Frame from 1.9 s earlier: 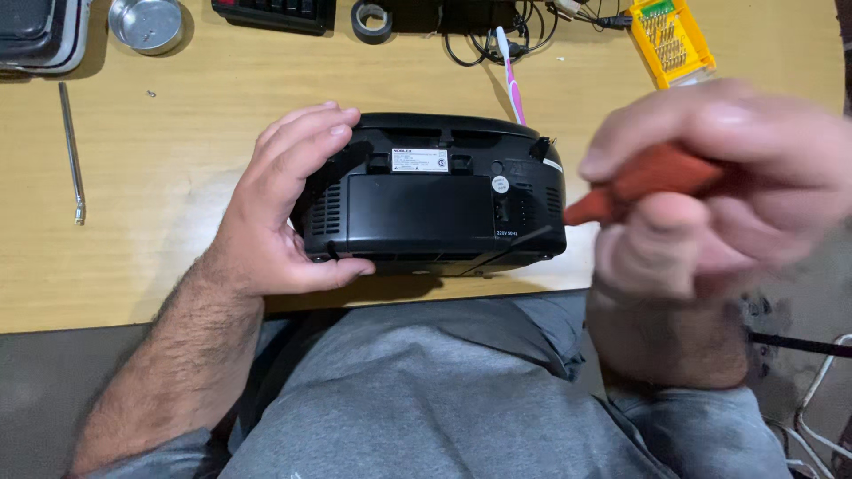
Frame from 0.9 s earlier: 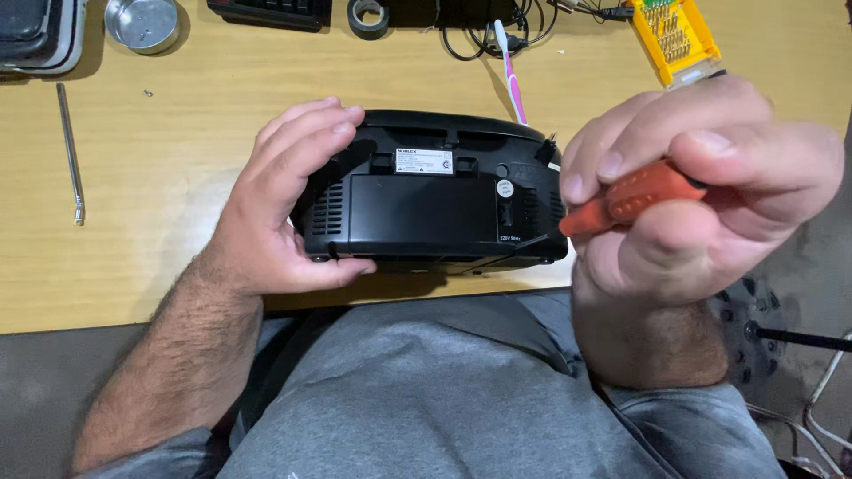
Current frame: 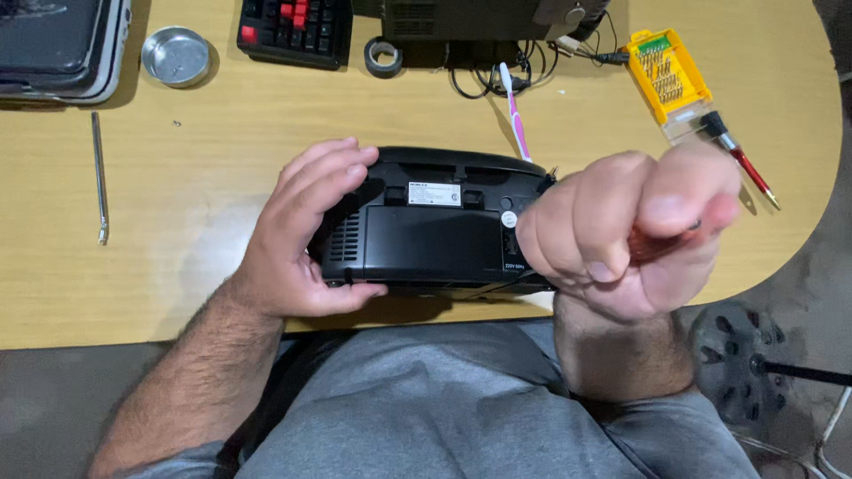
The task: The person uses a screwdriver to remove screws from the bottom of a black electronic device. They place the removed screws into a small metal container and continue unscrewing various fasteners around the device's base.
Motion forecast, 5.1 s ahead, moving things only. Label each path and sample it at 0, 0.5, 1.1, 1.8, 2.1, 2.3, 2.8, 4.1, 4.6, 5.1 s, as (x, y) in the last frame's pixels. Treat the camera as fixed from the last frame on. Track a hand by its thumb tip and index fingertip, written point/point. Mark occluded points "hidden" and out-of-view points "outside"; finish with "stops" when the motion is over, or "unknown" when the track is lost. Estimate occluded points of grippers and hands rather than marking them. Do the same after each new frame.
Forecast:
orange-handled screwdriver: (644, 246) (605, 181) (616, 171) (639, 193) (611, 193) (631, 197) (629, 186) (596, 202) (593, 215) (604, 216)
left hand: (392, 286)/(362, 174) (383, 250)/(351, 147) (379, 249)/(348, 144) (379, 251)/(350, 142) (376, 246)/(351, 135) (378, 248)/(355, 132) (393, 267)/(428, 157) (546, 245)/(551, 218) (562, 258)/(553, 213) (534, 244)/(552, 240)
right hand: (725, 204)/(658, 226) (682, 184)/(661, 145) (679, 176)/(656, 153) (659, 212)/(663, 211) (641, 219)/(650, 188) (685, 204)/(655, 201) (681, 195)/(657, 175) (672, 198)/(625, 168) (640, 258)/(616, 169) (668, 208)/(628, 195)

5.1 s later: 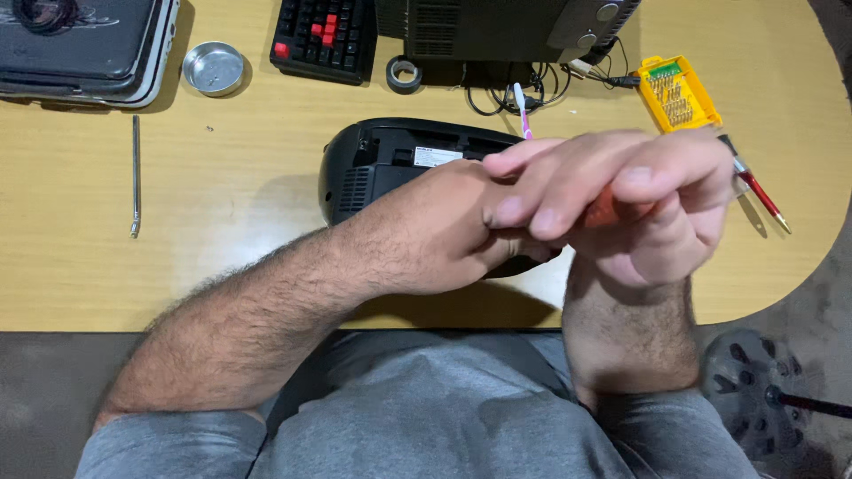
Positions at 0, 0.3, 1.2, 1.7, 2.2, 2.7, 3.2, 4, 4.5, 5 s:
orange-handled screwdriver: (602, 210) (584, 204) (585, 219) (589, 214) (598, 215) (594, 206) (591, 209) (633, 209) (590, 207) (592, 207)
left hand: (540, 244)/(557, 243) (554, 255)/(521, 241) (568, 267)/(547, 233) (569, 264)/(524, 244) (562, 265)/(534, 249) (552, 253)/(530, 249) (549, 252)/(540, 241) (490, 281)/(479, 232) (462, 252)/(470, 225) (469, 259)/(476, 223)
right hand: (660, 204)/(623, 190) (630, 258)/(625, 193) (649, 237)/(623, 188) (645, 257)/(629, 182) (677, 259)/(644, 192) (634, 238)/(647, 173) (617, 244)/(654, 168) (629, 246)/(758, 111) (578, 231)/(649, 136) (578, 236)/(651, 155)

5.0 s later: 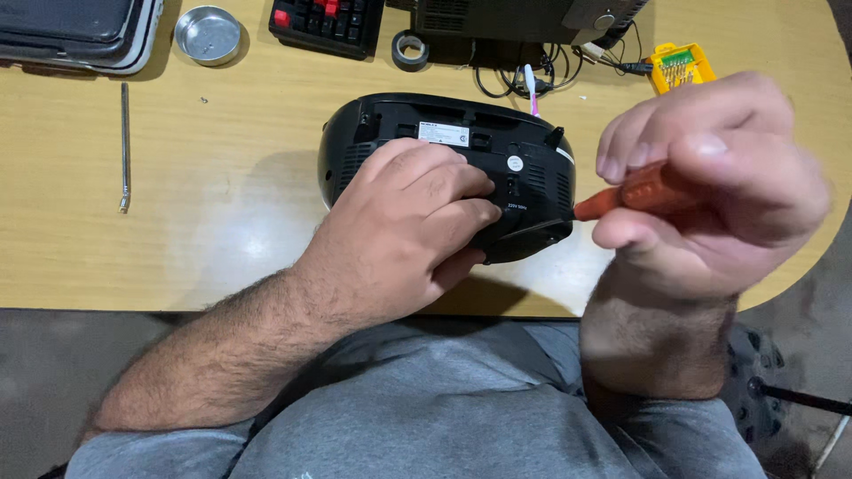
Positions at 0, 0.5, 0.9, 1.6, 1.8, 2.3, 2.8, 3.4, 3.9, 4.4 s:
orange-handled screwdriver: (622, 197) (616, 172) (618, 170) (649, 208) (652, 241) (647, 263) (656, 267) (679, 278) (649, 255) (362, 207)
small round metal container: (208, 35) (208, 35) (208, 35) (208, 35) (208, 35) (208, 35) (220, 37) (243, 72) (282, 188) (277, 189)
left hand: (479, 247)/(489, 210) (477, 244)/(490, 205) (475, 248)/(490, 205) (484, 326)/(469, 307) (484, 322)/(488, 275) (452, 314)/(461, 313) (200, 52)/(201, 58) (236, 101)/(221, 113) (270, 220)/(273, 218) (358, 270)/(313, 201)
right hand: (603, 227)/(694, 142) (645, 191)/(720, 90) (679, 180)/(711, 91) (639, 227)/(765, 168) (636, 262)/(782, 202) (656, 283)/(664, 228) (700, 287)/(674, 241) (730, 291)/(706, 251) (690, 276)/(661, 233) (358, 241)/(384, 178)

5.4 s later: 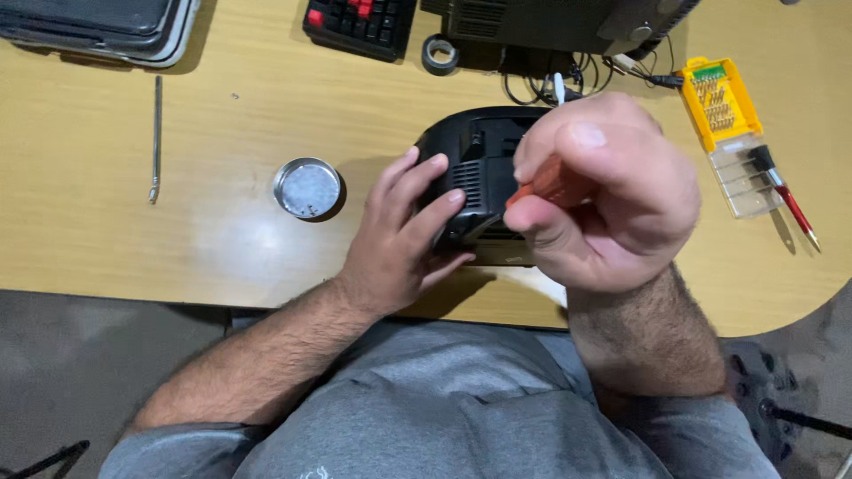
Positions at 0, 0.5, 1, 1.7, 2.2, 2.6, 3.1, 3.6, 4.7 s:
orange-handled screwdriver: (543, 190) (525, 189) (503, 199) (509, 179) (501, 177) (509, 181) (531, 182) (535, 195) hidden
black portable radio: (498, 180) (501, 159) (531, 111) (498, 148) (481, 149) (481, 149) (481, 149) (481, 149) (502, 142)
left hand: (475, 251)/(459, 196) (460, 255)/(469, 196) (480, 243)/(487, 227) (464, 230)/(491, 214) (467, 232)/(489, 217) (469, 231)/(487, 217) (467, 235)/(480, 220) (475, 248)/(487, 222) (468, 255)/(464, 119)
right hand: (511, 212)/(563, 133) (486, 209)/(535, 148) (530, 234)/(529, 194) (520, 220)/(572, 153) (528, 201)/(558, 142) (606, 214)/(557, 144) (610, 165)/(546, 161) (588, 171)/(537, 179) (604, 200)/(551, 226)

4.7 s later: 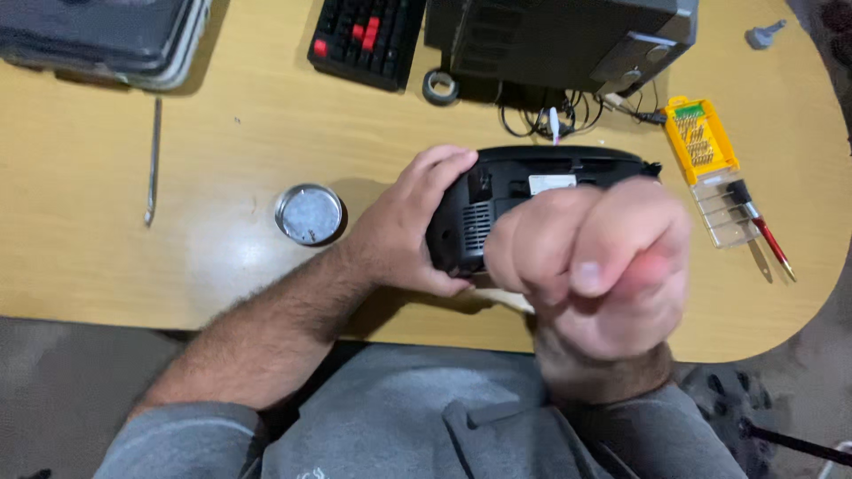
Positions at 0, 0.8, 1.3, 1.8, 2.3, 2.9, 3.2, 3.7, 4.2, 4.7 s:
orange-handled screwdriver: hidden (556, 233) (561, 206) (548, 235) (557, 229) (542, 249) (541, 252) (561, 257) (582, 261) (568, 267)
black portable radio: (519, 189) (485, 213) stops
left hand: (471, 286)/(472, 157) (477, 285)/(473, 156) (476, 287)/(474, 155) (476, 292)/(471, 155) (474, 291)/(471, 155) (478, 297)/(476, 163) (481, 289)/(493, 190) (513, 267)/(521, 271) (532, 267)/(515, 258) (525, 266)/(493, 257)
right hand: (646, 271)/(585, 285) (620, 265)/(601, 214) (570, 257)/(596, 207) (584, 258)/(565, 221) (597, 240)/(577, 218) (568, 301)/(566, 242) (597, 274)/(566, 249) (615, 306)/(553, 251) (588, 291)/(548, 234) (573, 307)/(577, 244)

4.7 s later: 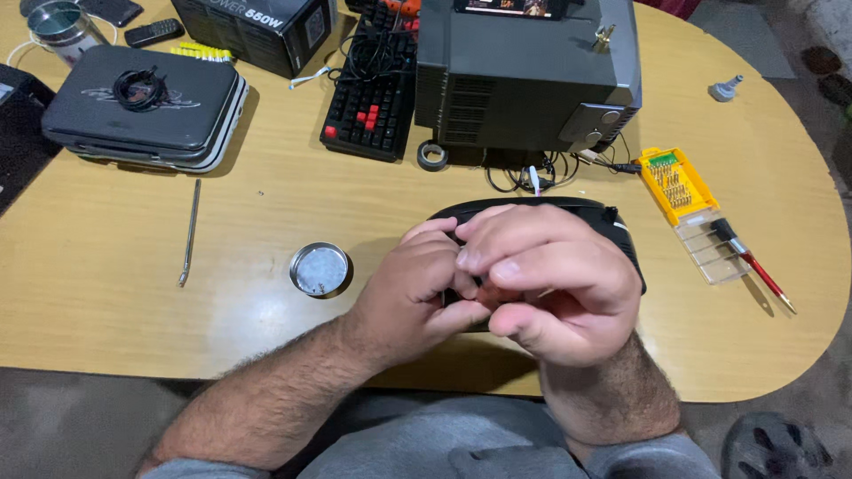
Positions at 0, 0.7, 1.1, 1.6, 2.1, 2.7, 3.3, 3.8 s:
orange-handled screwdriver: (495, 293) (493, 285) (502, 279) (503, 273) (505, 273) (499, 264) (498, 255) (513, 257)
left hand: (496, 303)/(467, 297) (495, 304)/(468, 294) (486, 308)/(474, 299) (479, 300)/(483, 301) (492, 305)/(477, 294) (494, 303)/(467, 293) (495, 311)/(471, 290) (470, 321)/(477, 276)
right hand: (503, 324)/(499, 275) (495, 315)/(491, 262) (521, 301)/(497, 249) (521, 291)/(508, 246) (499, 298)/(505, 237) (494, 294)/(506, 218) (475, 284)/(508, 196) (505, 279)/(542, 203)

